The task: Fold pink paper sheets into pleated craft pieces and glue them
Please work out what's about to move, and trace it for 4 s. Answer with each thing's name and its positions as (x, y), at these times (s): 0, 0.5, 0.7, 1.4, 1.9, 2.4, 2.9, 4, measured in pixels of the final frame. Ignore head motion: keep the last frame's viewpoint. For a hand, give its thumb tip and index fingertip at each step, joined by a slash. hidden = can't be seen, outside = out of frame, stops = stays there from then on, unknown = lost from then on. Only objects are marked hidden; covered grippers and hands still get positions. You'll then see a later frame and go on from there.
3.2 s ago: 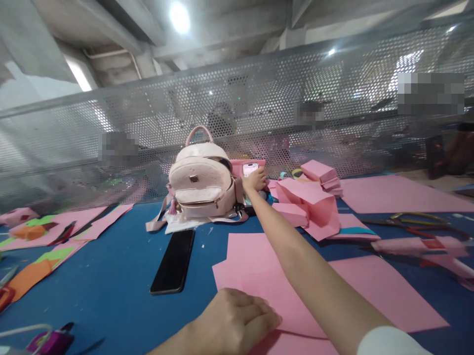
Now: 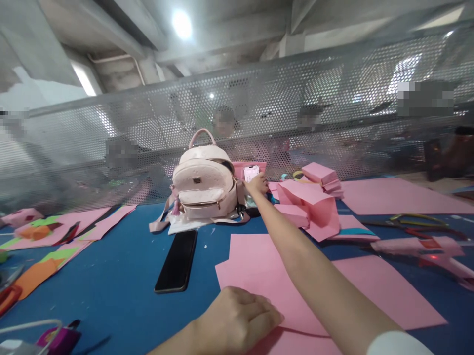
long pink paper strip: (348, 291) (349, 290) (313, 303) (340, 309) (364, 319) (329, 332) (300, 300) (299, 305)
left hand: (276, 326)/(285, 317) (277, 327)/(285, 319) (278, 327)/(285, 319) (281, 341)/(295, 334) (254, 275)/(286, 301) (259, 251)/(266, 255) (261, 257)/(254, 279) (265, 260)/(252, 283)

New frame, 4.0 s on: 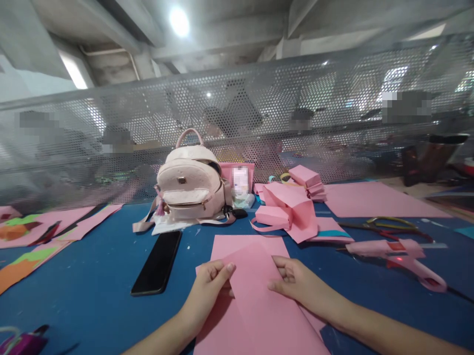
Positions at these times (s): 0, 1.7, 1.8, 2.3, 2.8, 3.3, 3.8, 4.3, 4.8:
long pink paper strip: (265, 306) (269, 307) (268, 306) (270, 307) (272, 312) (274, 310) (277, 319) (269, 309) (268, 299)
left hand: (237, 261)/(225, 284) (236, 265)/(233, 294) (234, 263)/(230, 290) (238, 267)/(228, 296) (241, 269)/(226, 294) (245, 273)/(230, 298) (249, 276)/(236, 303) (234, 262)/(219, 286) (231, 261)/(222, 284)
right hand: (267, 287)/(249, 263) (267, 281)/(264, 279) (267, 273)/(268, 275) (270, 267)/(274, 268) (271, 271)/(278, 275) (270, 265)/(277, 269) (272, 260)/(274, 265) (269, 268)/(286, 284) (269, 272)/(296, 286)

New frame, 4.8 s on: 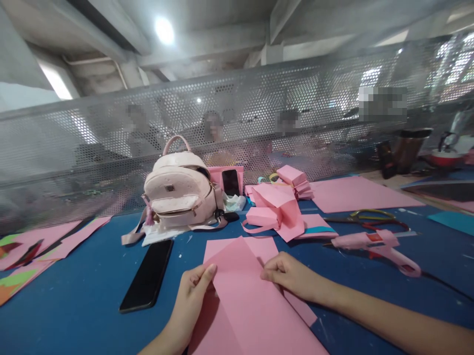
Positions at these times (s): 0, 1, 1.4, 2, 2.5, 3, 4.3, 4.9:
long pink paper strip: (256, 301) (252, 296) (251, 296) (249, 294) (245, 292) (244, 292) stops
left hand: (218, 266)/(211, 290) (211, 259)/(211, 269) (210, 260)/(211, 266) (224, 272)/(222, 299) (220, 269)/(212, 292) (218, 267)/(210, 290) (212, 261)/(211, 278) (209, 260)/(208, 273)
right hand: (256, 274)/(283, 285) (258, 281)/(284, 280) (257, 284)/(284, 280) (256, 271)/(281, 279) (255, 272)/(280, 284) (254, 280)/(283, 283) (256, 284)/(287, 284) (259, 284)/(290, 286)

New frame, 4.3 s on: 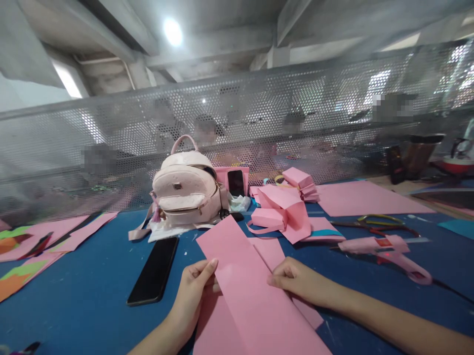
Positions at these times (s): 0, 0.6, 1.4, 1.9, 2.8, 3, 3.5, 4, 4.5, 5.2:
long pink paper strip: (252, 289) (251, 288) (251, 288) (243, 281) (232, 268) (231, 265) (224, 259) (220, 255) (250, 303) (254, 294)
left hand: (221, 259)/(219, 276) (218, 258)/(216, 271) (215, 254)/(213, 264) (209, 247)/(206, 257) (193, 236)/(194, 241) (191, 235)/(193, 238) (186, 232)/(186, 236) (184, 232)/(185, 233) (233, 270)/(213, 289) (240, 285)/(221, 296)
right hand: (264, 283)/(295, 285) (267, 284)/(297, 287) (270, 281)/(298, 289) (269, 281)/(298, 288) (263, 267)/(284, 278) (263, 263)/(281, 280) (263, 267)/(284, 280) (266, 277)/(275, 286) (269, 277)/(274, 289) (267, 259)/(278, 268)

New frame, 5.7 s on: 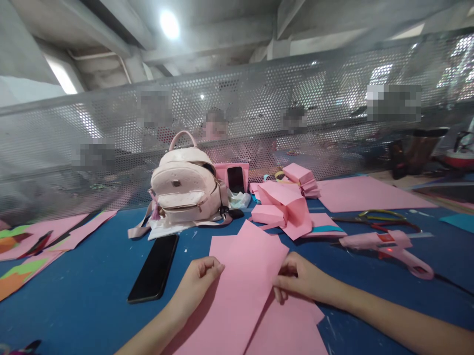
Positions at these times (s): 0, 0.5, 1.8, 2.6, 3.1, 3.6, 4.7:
long pink paper strip: (233, 294) (237, 301) (247, 307) (281, 238) (279, 237) (273, 234) (250, 324)
left hand: (229, 262)/(215, 281) (228, 272)/(224, 288) (234, 285)/(231, 301) (201, 241)/(199, 247) (199, 240)/(196, 247) (200, 243)/(195, 247) (216, 298)/(209, 327)
right hand: (269, 280)/(275, 292) (269, 256)/(277, 262) (271, 252)/(272, 249) (338, 187)/(342, 184) (336, 184)/(340, 182) (328, 187)/(330, 184) (284, 270)/(262, 250)

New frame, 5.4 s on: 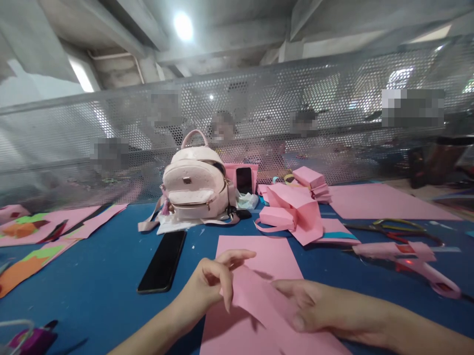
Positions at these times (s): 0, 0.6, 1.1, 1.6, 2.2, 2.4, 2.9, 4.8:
long pink paper strip: (274, 316) (272, 298) (267, 302) (267, 305) (267, 307) (265, 310) (282, 322) (282, 319)
left hand: (244, 283)/(238, 307) (244, 269)/(244, 282) (242, 273)/(240, 287) (244, 290)/(240, 295) (243, 273)/(224, 302) (243, 268)/(234, 311) (258, 284)/(256, 336) (259, 288)/(252, 335)
right hand: (297, 321)/(255, 290) (279, 285)/(271, 249) (279, 294)/(264, 253) (281, 301)/(260, 256) (282, 307)/(256, 270) (279, 289)/(263, 287) (272, 306)/(264, 291) (279, 272)/(282, 271)

